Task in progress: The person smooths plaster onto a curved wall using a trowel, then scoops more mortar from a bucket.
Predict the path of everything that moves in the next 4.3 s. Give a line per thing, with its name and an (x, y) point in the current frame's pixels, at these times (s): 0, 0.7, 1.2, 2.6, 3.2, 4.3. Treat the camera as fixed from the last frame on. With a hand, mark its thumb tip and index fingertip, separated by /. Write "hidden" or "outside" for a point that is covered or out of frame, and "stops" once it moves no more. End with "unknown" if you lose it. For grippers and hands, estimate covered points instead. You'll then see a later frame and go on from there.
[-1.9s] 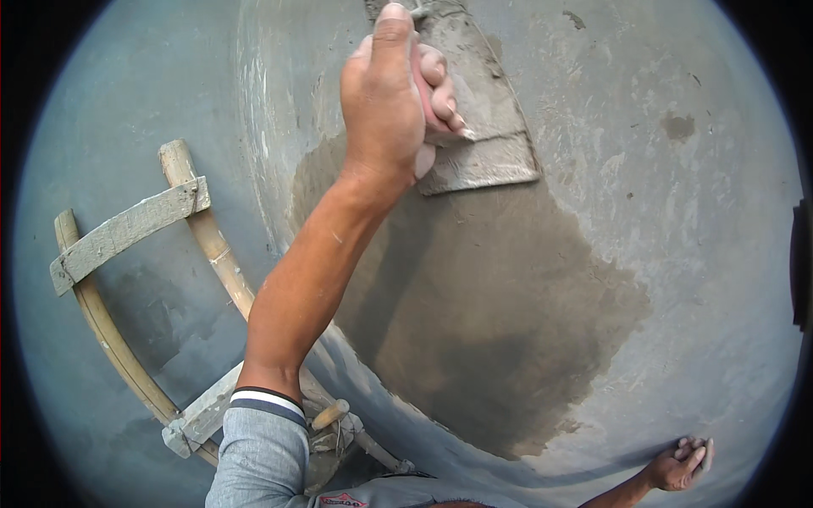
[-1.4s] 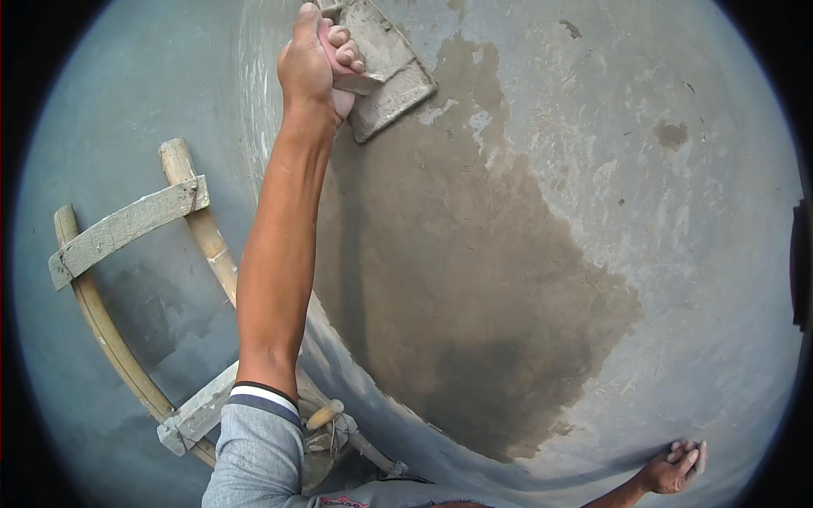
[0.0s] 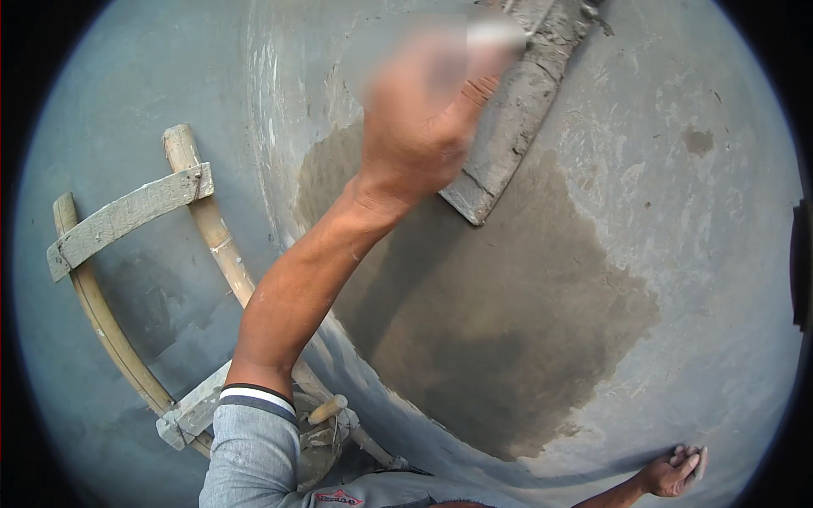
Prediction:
rectangular plastering trowel: (533, 76) (454, 38) (426, 98) (540, 90) outside (568, 87)
left hand: outside/(455, 38) outside/(424, 12) (385, 62)/(395, 96) (490, 113)/(456, 102) outside (558, 109)/(500, 105)

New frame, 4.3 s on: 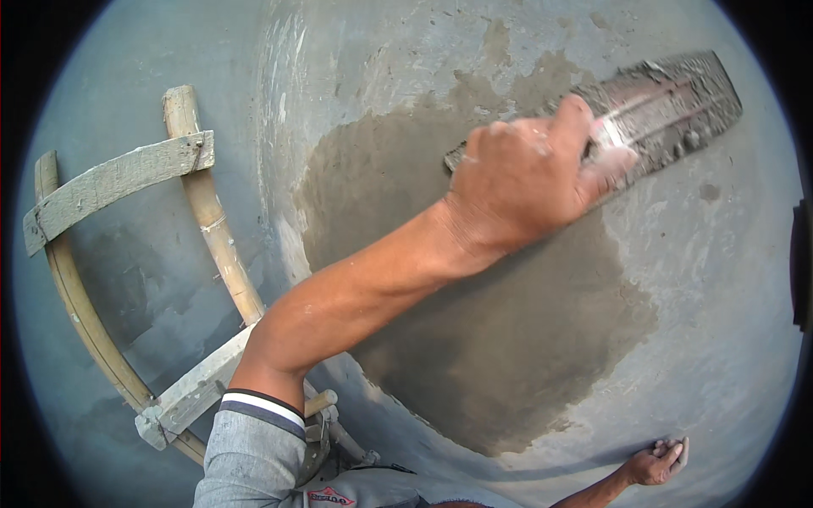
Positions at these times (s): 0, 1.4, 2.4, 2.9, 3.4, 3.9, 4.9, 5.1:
rectangular plastering trowel: (616, 127) (305, 130) (448, 43) (302, 100) (644, 226) (558, 160) (420, 196) (320, 190)
left hand: (607, 145)/(550, 127) (286, 112)/(296, 134) outside/(428, 42) (280, 73)/(297, 96) (650, 280)/(620, 244) (549, 197)/(515, 194) (397, 244)/(383, 240) (311, 206)/(316, 221)

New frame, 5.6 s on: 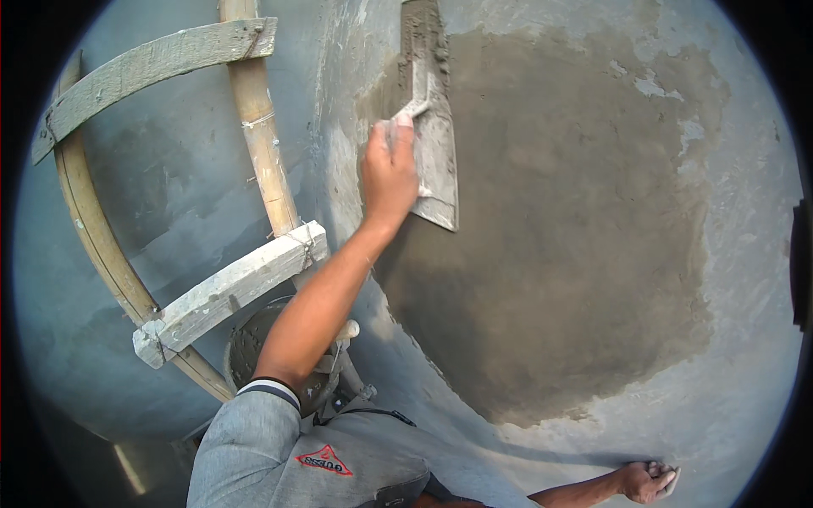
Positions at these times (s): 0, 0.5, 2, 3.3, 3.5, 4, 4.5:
rectangular plastering trowel: (429, 114) (455, 273) (408, 309) (476, 183) (454, 291) (462, 300) (423, 288)
left hand: (419, 130)/(413, 147) (439, 289)/(439, 291) (397, 308)/(396, 309) (452, 227)/(437, 234) (448, 304)/(432, 303) (454, 315)/(441, 311) (422, 285)/(415, 285)

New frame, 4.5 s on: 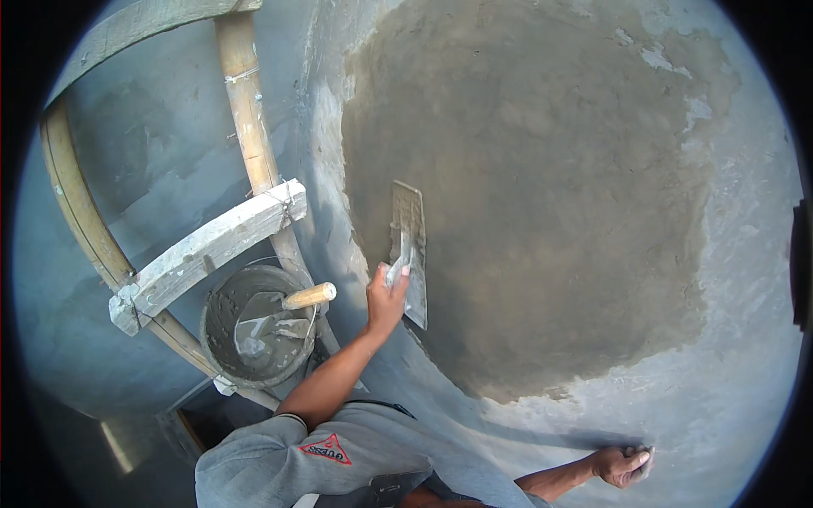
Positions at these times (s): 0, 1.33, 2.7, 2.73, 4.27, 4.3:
rectangular plastering trowel: (409, 254) (426, 56) (549, 275) (567, 225) (564, 250) (601, 224)
left hand: (409, 251)/(401, 251) (429, 56)/(403, 77) (531, 270)/(503, 254) (541, 235)/(507, 222) (539, 270)/(510, 256) (570, 251)/(537, 237)
right hand: (648, 456)/(654, 448) (636, 461)/(645, 453) (632, 461)/(638, 455) (632, 461)/(639, 455) (633, 454)/(640, 447) (632, 455)/(639, 447)

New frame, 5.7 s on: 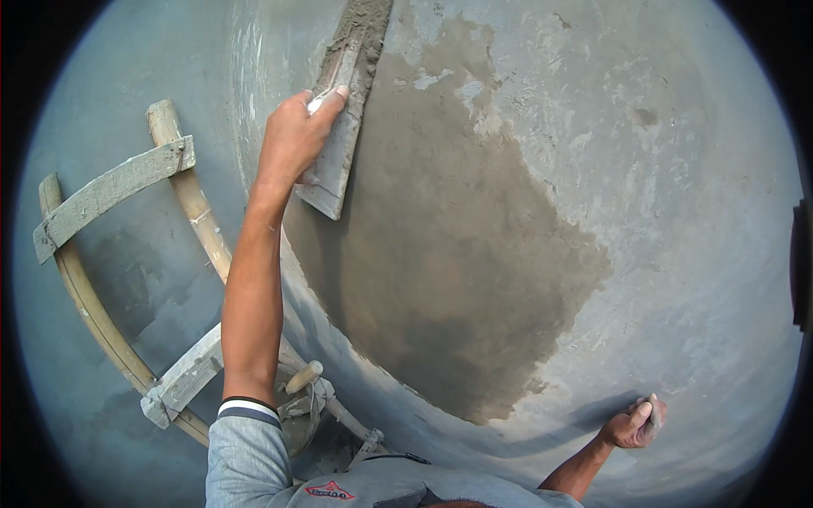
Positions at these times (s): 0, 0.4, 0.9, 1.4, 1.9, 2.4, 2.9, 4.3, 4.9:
rectangular plastering trowel: (346, 95) (334, 93) (362, 87) (436, 141) (314, 125) (303, 143) (419, 187) (299, 135) (391, 194)
left hand: (359, 100)/(332, 123) (350, 87)/(331, 113) (382, 81)/(353, 102) (416, 147)/(375, 146) (324, 117)/(310, 142) (323, 141)/(312, 164) (382, 185)/(353, 191) (317, 136)/(299, 153) (358, 193)/(335, 197)

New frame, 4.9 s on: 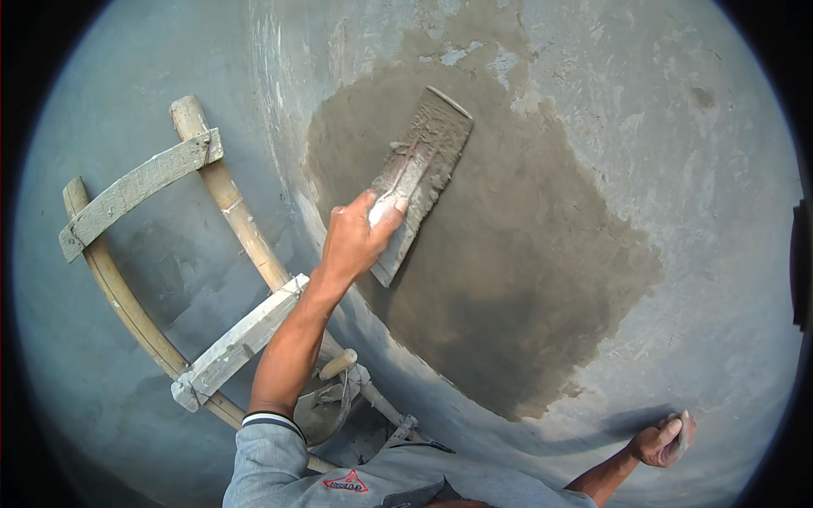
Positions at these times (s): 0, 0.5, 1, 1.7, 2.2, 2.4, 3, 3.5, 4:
rectangular plastering trowel: (417, 180) (342, 160) (294, 178) (332, 87) (334, 72) (302, 172) (329, 92) (333, 72) (324, 83)
left hand: (380, 181)/(358, 185) (336, 165)/(330, 180) (303, 173)/(303, 194) (320, 79)/(322, 108) (327, 70)/(314, 93) (300, 154)/(286, 160) (320, 92)/(307, 113) (330, 66)/(306, 80) (316, 74)/(302, 93)

